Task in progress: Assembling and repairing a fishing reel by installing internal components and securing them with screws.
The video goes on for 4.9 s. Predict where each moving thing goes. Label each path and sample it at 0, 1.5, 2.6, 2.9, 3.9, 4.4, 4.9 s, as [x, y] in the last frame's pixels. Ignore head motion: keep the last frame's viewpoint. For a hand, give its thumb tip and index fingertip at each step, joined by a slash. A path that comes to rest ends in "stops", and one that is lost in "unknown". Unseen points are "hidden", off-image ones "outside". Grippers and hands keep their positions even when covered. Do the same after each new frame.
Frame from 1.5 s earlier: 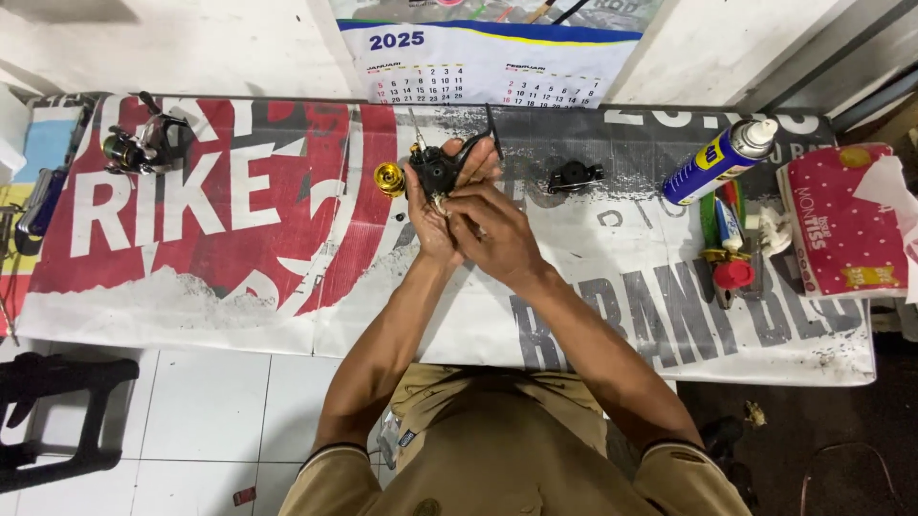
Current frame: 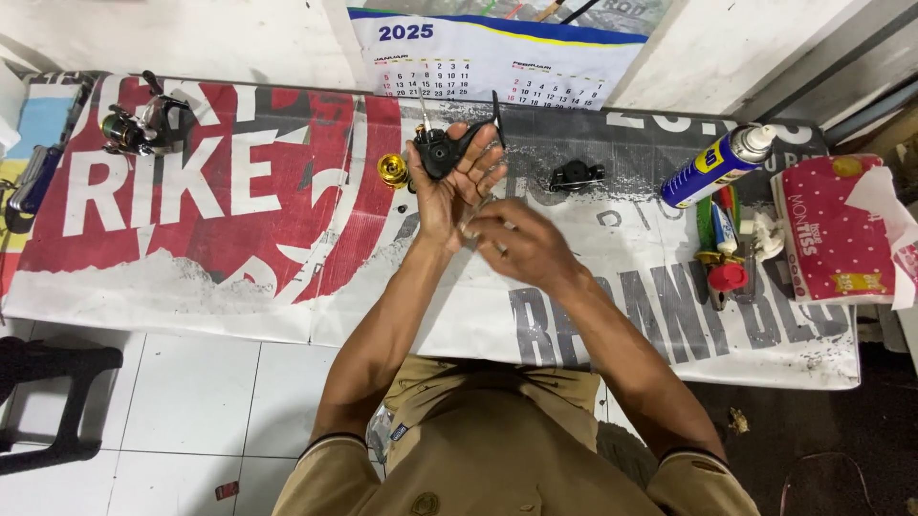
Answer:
black fishing reel body: [439, 151] [452, 167] [447, 148] [438, 154] [441, 166] [447, 167] [453, 170]
left hand: [404, 151]/[463, 125] [436, 155]/[428, 115] [442, 151]/[459, 150] [404, 142]/[449, 160] [401, 145]/[470, 139] [410, 139]/[472, 176] [419, 140]/[475, 179]
right hand: [478, 231]/[470, 230] [510, 162]/[506, 144] [491, 171]/[491, 153] [468, 188]/[467, 182] [475, 157]/[482, 159] [484, 158]/[496, 179] [485, 173]/[491, 171]

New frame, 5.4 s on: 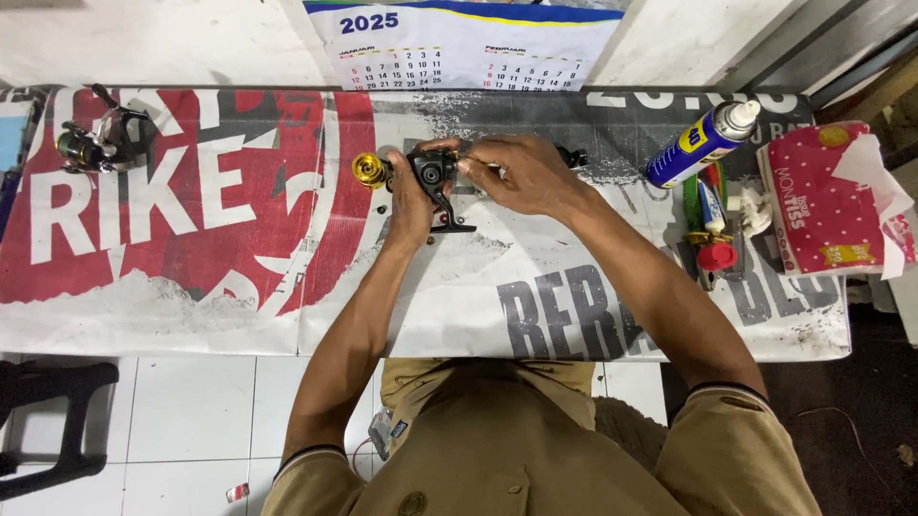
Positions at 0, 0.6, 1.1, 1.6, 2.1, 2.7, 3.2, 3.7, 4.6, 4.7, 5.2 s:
left hand: [391, 155]/[456, 162] [388, 152]/[458, 154] [390, 157]/[455, 149] [396, 142]/[459, 161] [397, 141]/[457, 168] [391, 147]/[458, 169] [444, 159]/[441, 153] [391, 155]/[457, 150] stops
right hand: [473, 160]/[474, 172] [468, 173]/[473, 164] [465, 178]/[475, 171] [472, 166]/[479, 181] [463, 178]/[473, 165] [467, 181]/[470, 162] [468, 172]/[472, 170] [471, 172]/[469, 179] [474, 178]/[472, 174] [476, 167]/[472, 174] [469, 183]/[474, 165]

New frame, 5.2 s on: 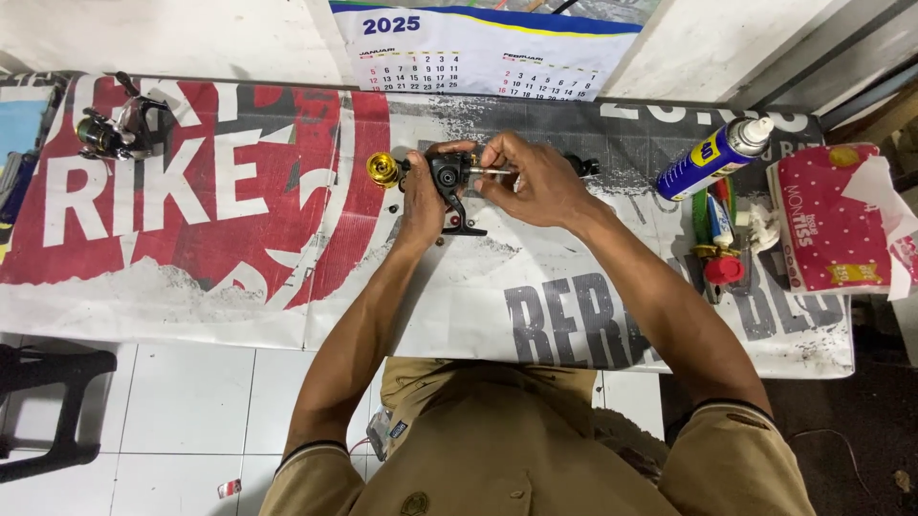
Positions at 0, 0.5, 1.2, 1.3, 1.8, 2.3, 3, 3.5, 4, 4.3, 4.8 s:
left hand: [409, 151]/[470, 157] [407, 148]/[474, 144] [412, 148]/[470, 158] [410, 145]/[476, 142] [409, 150]/[471, 147] [415, 144]/[470, 149] [429, 139]/[473, 152] [433, 142]/[474, 149] [430, 147]/[476, 153] [435, 146]/[481, 154] [424, 169]/[464, 176]
right hand: [484, 183]/[489, 164] [490, 166]/[484, 174] [488, 170]/[484, 172] [481, 182]/[488, 164] [489, 165]/[488, 176] [481, 177]/[486, 163] [481, 182]/[486, 169] [488, 176]/[487, 180] [482, 184]/[489, 170] [484, 182]/[491, 171] [490, 174]/[490, 177]

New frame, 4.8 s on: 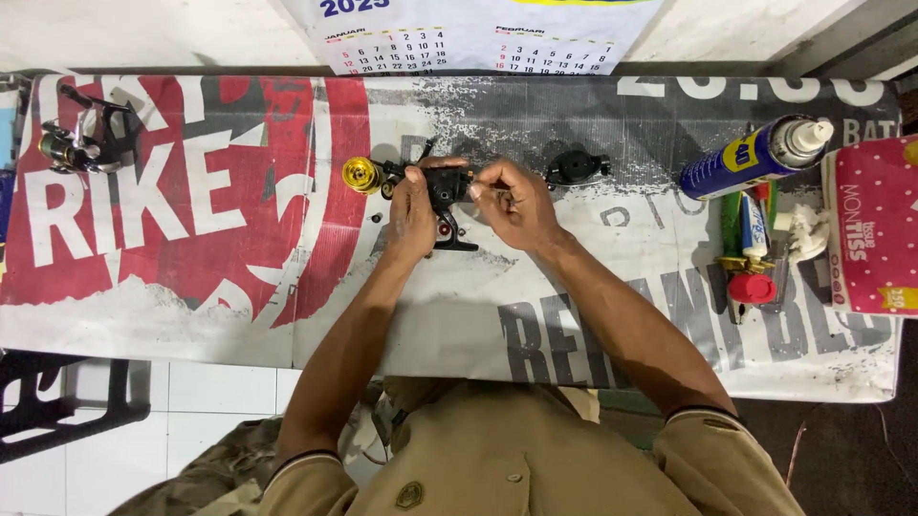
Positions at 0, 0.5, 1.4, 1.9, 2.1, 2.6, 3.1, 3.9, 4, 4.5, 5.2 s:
black fishing reel body: [445, 186] [442, 188] [452, 191] [452, 176] [445, 177] [431, 195] [435, 201] [432, 215] stops
left hand: [400, 184]/[449, 184] [405, 159]/[464, 178] [425, 186]/[431, 139] [451, 192]/[428, 158] [444, 191]/[456, 177] [426, 199]/[436, 202] [444, 194]/[446, 183] [444, 225]/[435, 194] [440, 222]/[433, 194] [449, 224]/[437, 197] [446, 221]/[425, 184]
right hand: [477, 184]/[478, 187] [477, 188]/[486, 171] [503, 164]/[499, 143] [503, 167]/[500, 152] [500, 178]/[490, 166] [494, 205]/[495, 161] [490, 197]/[489, 169] [478, 203]/[491, 212] [479, 215]/[487, 211] [478, 212]/[491, 213] [477, 207]/[491, 209]

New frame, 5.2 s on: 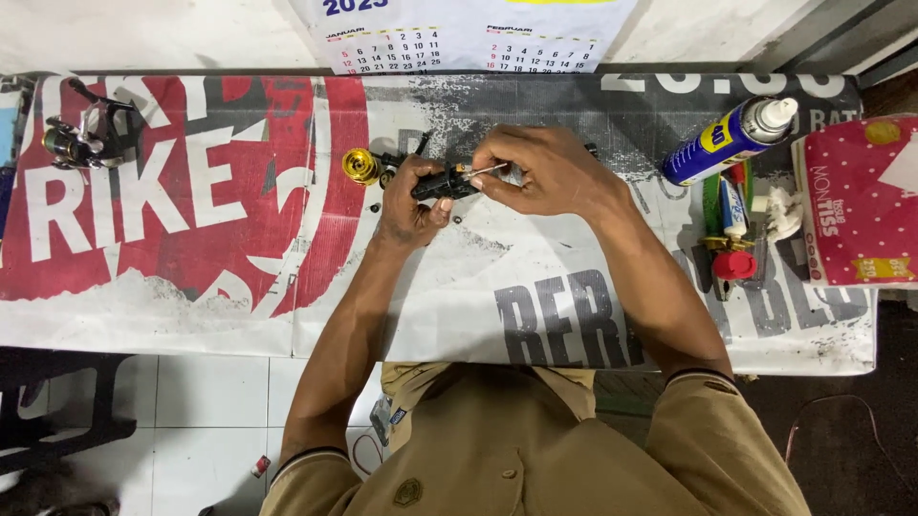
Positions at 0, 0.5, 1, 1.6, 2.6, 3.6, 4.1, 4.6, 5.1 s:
left hand: [448, 197]/[428, 160] [446, 192]/[434, 170] [446, 191]/[433, 168] [449, 194]/[441, 173] [453, 196]/[438, 167] [450, 186]/[448, 173] [452, 180]/[454, 179] [449, 182]/[454, 180] [433, 175]/[451, 197]

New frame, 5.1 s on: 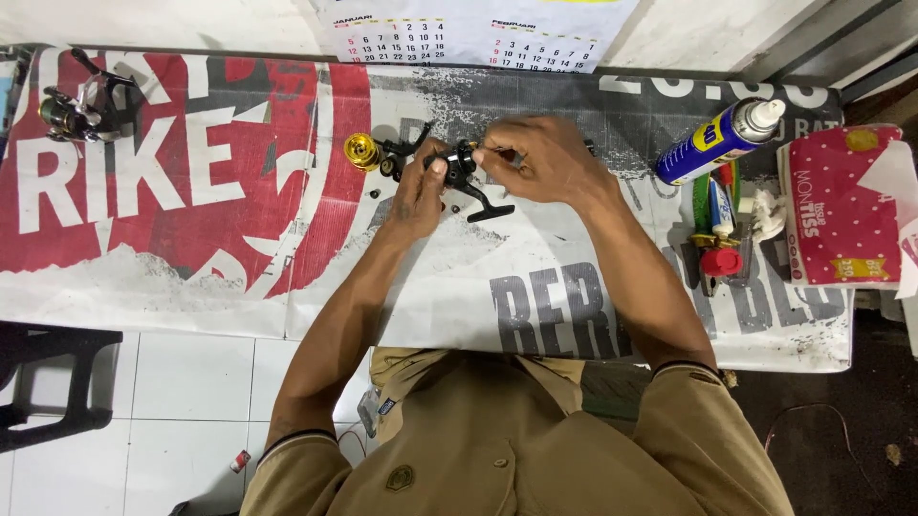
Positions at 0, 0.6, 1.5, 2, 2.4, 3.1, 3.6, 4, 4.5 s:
black fishing reel body: [455, 168] [457, 158] [521, 142] [518, 151] [514, 155] stops
black reel crank handle: [412, 145] [412, 145] [423, 134] [426, 117] [441, 133] [465, 160] [462, 161] [458, 159] [468, 166]
left hand: [435, 161]/[452, 184] [436, 159]/[472, 156] [411, 164]/[406, 143] [413, 133]/[407, 119] [435, 135]/[432, 143] [457, 163]/[464, 164] [453, 163]/[464, 162] [449, 164]/[457, 157] [460, 171]/[471, 167]
right hand: [485, 151]/[504, 166] [500, 170]/[480, 169] [547, 169]/[531, 170] [555, 173]/[534, 177] [550, 184]/[536, 191] [549, 186]/[528, 187] [547, 187]/[527, 189] [550, 186]/[527, 187] [541, 195]/[524, 193]

